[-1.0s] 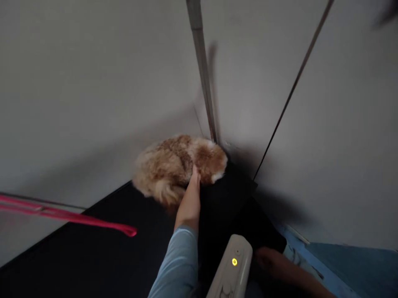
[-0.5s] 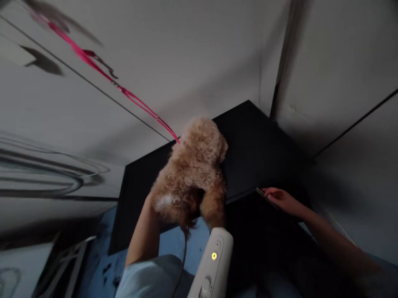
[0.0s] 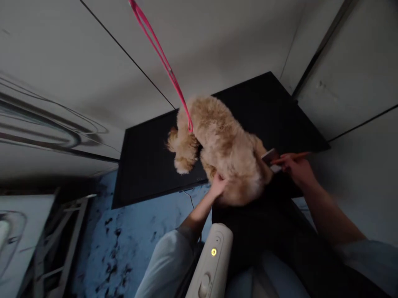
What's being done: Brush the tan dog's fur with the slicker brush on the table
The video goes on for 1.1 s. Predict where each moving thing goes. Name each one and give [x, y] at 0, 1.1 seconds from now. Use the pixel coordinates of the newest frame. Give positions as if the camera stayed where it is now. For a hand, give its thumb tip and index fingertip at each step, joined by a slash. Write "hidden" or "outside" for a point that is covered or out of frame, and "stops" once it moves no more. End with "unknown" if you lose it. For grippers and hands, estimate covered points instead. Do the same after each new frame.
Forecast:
slicker brush with white head and wooden handle: [278, 159] [283, 143]
right hand: [280, 158]/[279, 159] [277, 137]/[282, 139]

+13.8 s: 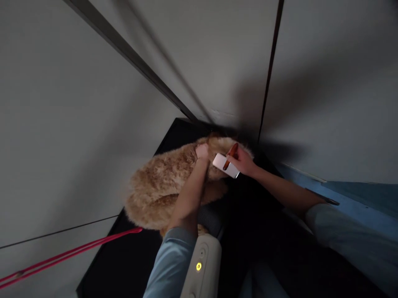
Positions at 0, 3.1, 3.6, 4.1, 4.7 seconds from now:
slicker brush with white head and wooden handle: [228, 162] [238, 156] [237, 146] [254, 133] [247, 145]
right hand: [231, 150]/[234, 148] [243, 155]/[247, 152] [240, 146]/[244, 144] [255, 132]/[261, 131] [250, 143]/[256, 138]

